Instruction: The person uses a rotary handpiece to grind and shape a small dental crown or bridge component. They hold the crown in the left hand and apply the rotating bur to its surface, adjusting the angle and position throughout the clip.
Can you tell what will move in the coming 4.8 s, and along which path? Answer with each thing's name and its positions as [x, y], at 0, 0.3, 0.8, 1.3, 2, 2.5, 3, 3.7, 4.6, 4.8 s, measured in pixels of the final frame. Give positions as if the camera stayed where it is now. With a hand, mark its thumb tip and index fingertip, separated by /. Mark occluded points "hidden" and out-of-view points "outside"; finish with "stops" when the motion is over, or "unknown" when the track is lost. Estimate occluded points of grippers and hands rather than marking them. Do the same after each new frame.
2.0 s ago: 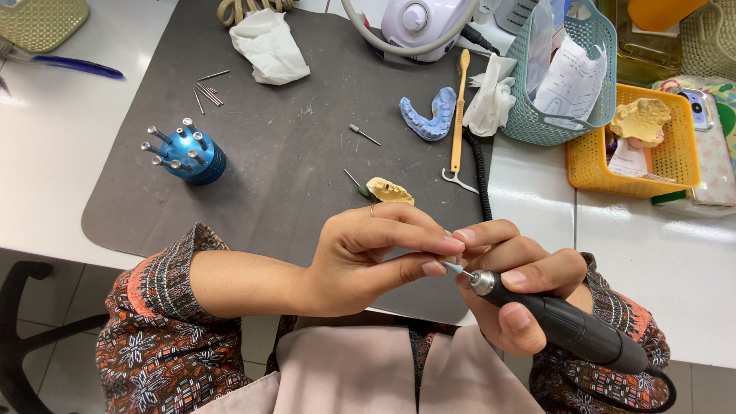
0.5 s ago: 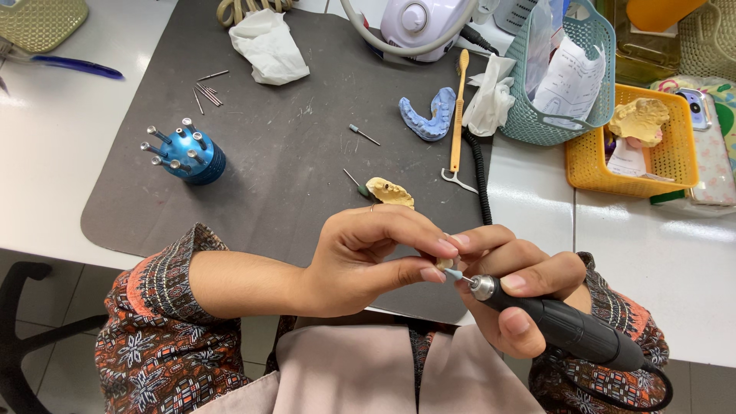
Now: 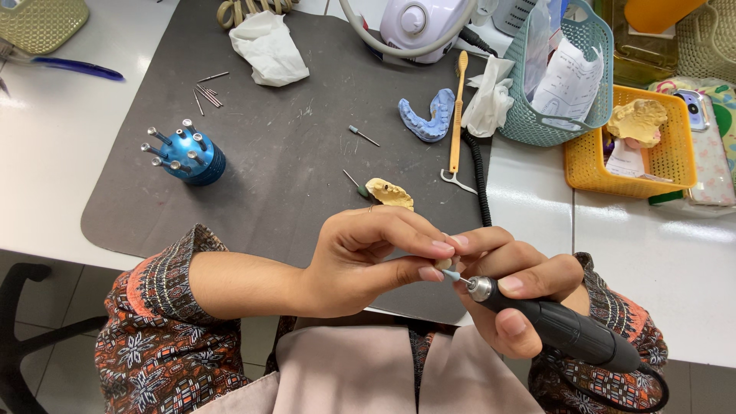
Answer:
black rotary handpiece: [554, 323] [557, 324] [556, 321] [555, 321] [557, 321] [556, 321] [555, 323] [553, 323] [539, 331] [563, 315]
small dental crown: [444, 263] [443, 264] [445, 262] [444, 263] [444, 261] [443, 261] [442, 261] [441, 262] [448, 242] [450, 238]
left hand: [428, 274]/[437, 254] [428, 272]/[438, 255] [430, 275]/[440, 255] [429, 275]/[440, 254] [429, 272]/[437, 255] [428, 271]/[440, 252] [427, 274]/[438, 251] [426, 274]/[438, 252] [437, 248]/[452, 229] [436, 244]/[453, 225]
right hand: [507, 301]/[519, 275] [514, 304]/[520, 276] [513, 305]/[518, 274] [504, 300]/[519, 274] [508, 297]/[519, 270] [499, 291]/[518, 268] [502, 299]/[517, 275] [502, 296]/[520, 273] [502, 313]/[510, 275] [529, 284]/[540, 256]

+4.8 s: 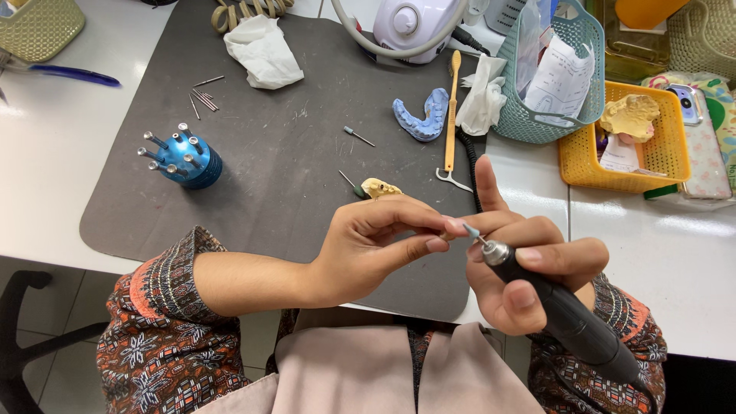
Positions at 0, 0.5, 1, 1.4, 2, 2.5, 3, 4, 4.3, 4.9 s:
black rotary handpiece: [559, 310] [551, 310] [548, 305] [549, 317] [542, 326] [546, 314] [554, 302] [549, 305] stops
small dental crown: [446, 236] [440, 232] [434, 228] [429, 225] [424, 240] [433, 223] [436, 231] [436, 236] stops
left hand: [433, 242]/[449, 224] [426, 229]/[444, 207] [426, 232]/[443, 205] [421, 234]/[429, 221] [421, 249]/[424, 225] [418, 234]/[435, 210] [425, 245]/[440, 218] [425, 251]/[437, 225] [427, 251]/[438, 226] [427, 257]/[440, 230]
right hand: [525, 280]/[536, 252] [517, 272]/[530, 248] [513, 264]/[530, 242] [516, 283]/[535, 257] [503, 297]/[520, 267] [513, 282]/[529, 254] [513, 280]/[522, 254] [502, 282]/[510, 255] stops

